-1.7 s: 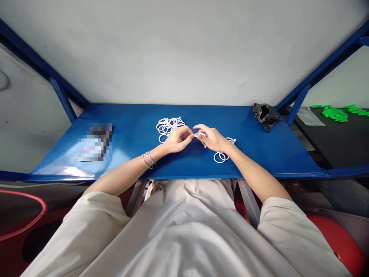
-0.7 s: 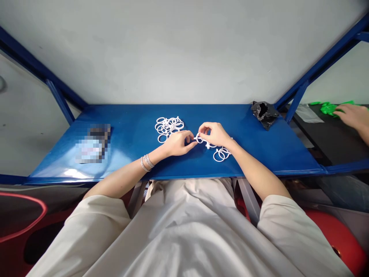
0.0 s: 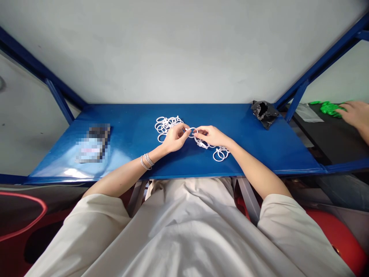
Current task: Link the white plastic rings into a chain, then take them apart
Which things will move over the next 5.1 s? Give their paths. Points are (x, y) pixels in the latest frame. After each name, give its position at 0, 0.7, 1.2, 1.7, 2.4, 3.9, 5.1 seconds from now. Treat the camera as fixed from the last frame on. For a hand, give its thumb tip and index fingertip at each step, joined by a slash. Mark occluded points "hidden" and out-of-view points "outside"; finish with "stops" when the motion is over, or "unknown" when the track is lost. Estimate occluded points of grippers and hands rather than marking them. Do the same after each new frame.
chain of white plastic rings: (214, 148) (214, 149) (214, 149) (218, 155) (214, 149) (218, 155) (218, 155)
white plastic ring: (193, 132) (195, 133) (192, 137) (191, 145) (192, 136) (194, 135) hidden
left hand: (193, 129)/(189, 132) (194, 134)/(192, 132) (197, 136)/(192, 139) (196, 148)/(186, 152) (194, 135)/(192, 140) (196, 135)/(190, 138) (195, 136)/(192, 140)
right hand: (193, 134)/(193, 135) (194, 140)/(191, 131) (191, 137)/(194, 133) (188, 150)/(203, 146) (191, 135)/(196, 136) (190, 137)/(191, 136) (190, 135)/(197, 143)

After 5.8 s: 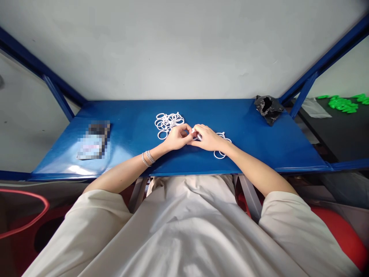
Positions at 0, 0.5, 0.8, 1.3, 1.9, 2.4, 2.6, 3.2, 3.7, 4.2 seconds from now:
left hand: (198, 136)/(191, 135) (196, 138)/(187, 143) (198, 142)/(184, 146) (194, 130)/(191, 137) (193, 127)/(187, 136) (191, 126)/(188, 133) (192, 125)/(189, 130) (195, 129)/(192, 131) (197, 134)/(191, 138) (199, 139)/(192, 140)
right hand: (187, 142)/(195, 137) (190, 137)/(195, 141) (190, 141)/(202, 143) (192, 130)/(194, 132) (194, 134)/(192, 126) (199, 130)/(196, 117) (195, 134)/(192, 120) (194, 136)/(189, 126) (194, 131)/(199, 137) (195, 133)/(200, 140)

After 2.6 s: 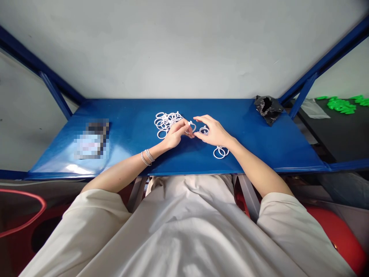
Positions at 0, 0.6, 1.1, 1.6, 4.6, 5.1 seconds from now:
white plastic ring: (192, 128) (195, 129) hidden hidden (200, 133) (199, 132)
left hand: (192, 125)/(189, 130) (195, 129)/(192, 131) (197, 134)/(191, 138) (199, 139)/(191, 140) (198, 134)/(193, 135) (198, 134)/(193, 135)
right hand: (195, 134)/(192, 120) (194, 135)/(189, 125) (194, 131)/(199, 137) (195, 133)/(200, 140) unknown

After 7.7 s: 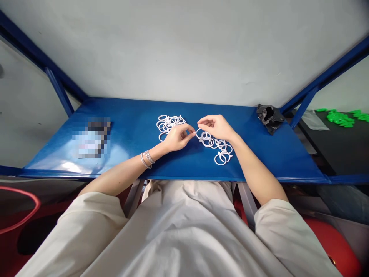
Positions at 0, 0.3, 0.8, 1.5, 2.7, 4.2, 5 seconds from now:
chain of white plastic rings: (215, 145) (217, 146) (218, 149) (216, 145) (213, 148) (219, 156) (217, 149)
left hand: (196, 134)/(194, 134) (182, 123)/(181, 124) (191, 135)/(193, 133) (199, 140)/(197, 131) (197, 133)/(190, 137) (193, 134)/(184, 140) (194, 134)/(185, 139)
right hand: (196, 123)/(196, 123) (206, 126)/(206, 127) (206, 134)/(205, 133) (199, 127)/(199, 123) (192, 130)/(194, 132) (190, 145)/(190, 130) (202, 133)/(197, 124)

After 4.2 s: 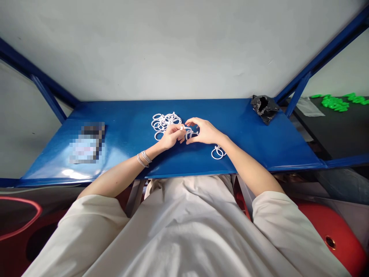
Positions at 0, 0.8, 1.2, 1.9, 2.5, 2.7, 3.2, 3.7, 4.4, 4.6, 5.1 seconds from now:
chain of white plastic rings: (216, 150) (214, 143) (214, 145) (217, 152) (217, 152) (217, 152) (218, 143) (217, 151) (212, 143) stops
white plastic ring: (186, 130) (188, 131) (187, 130) hidden hidden hidden hidden (191, 129) (197, 133) (194, 127) hidden
white plastic ring: hidden hidden hidden hidden hidden hidden hidden hidden hidden (173, 122) (187, 129)
left hand: (188, 130)/(180, 137) (189, 130)/(180, 136) (189, 123)/(183, 131) (189, 128)/(189, 134) (190, 127)/(186, 133) (191, 128)/(185, 136) (191, 128)/(183, 137) (188, 125)/(183, 133) (168, 121)/(165, 123) (176, 125)/(175, 121) (193, 131)/(187, 130)
right hand: (186, 142)/(185, 127) (198, 129)/(192, 120) (192, 138)/(189, 126) (185, 124)/(195, 134) (183, 124)/(190, 137) (186, 125)/(190, 137) (187, 125)/(188, 137) (186, 119)/(190, 132) (195, 128)/(196, 129) (192, 126)/(194, 127) (184, 133)/(190, 127)

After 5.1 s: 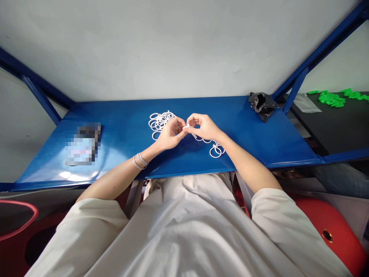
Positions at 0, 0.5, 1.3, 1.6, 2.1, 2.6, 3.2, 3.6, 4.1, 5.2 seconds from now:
chain of white plastic rings: (210, 143) (212, 145) (215, 150) (213, 149) (209, 144) (210, 144) (211, 145) (210, 143) (211, 144) (215, 151)
left hand: (191, 130)/(185, 129) (190, 129)/(182, 132) (194, 142)/(178, 141) (193, 139)/(179, 140) (187, 124)/(184, 133) (185, 123)/(183, 132) (184, 120)/(179, 131) (183, 120)/(178, 131) (181, 122)/(182, 120) (188, 127)/(185, 129)
right hand: (182, 132)/(188, 126) (183, 128)/(184, 125) (180, 141)/(199, 134) (179, 138)/(196, 134) (182, 121)/(186, 126) (185, 122)/(185, 122) (186, 127)/(189, 129) (191, 120)/(194, 123) (189, 130)/(191, 127) (185, 129)/(193, 132)

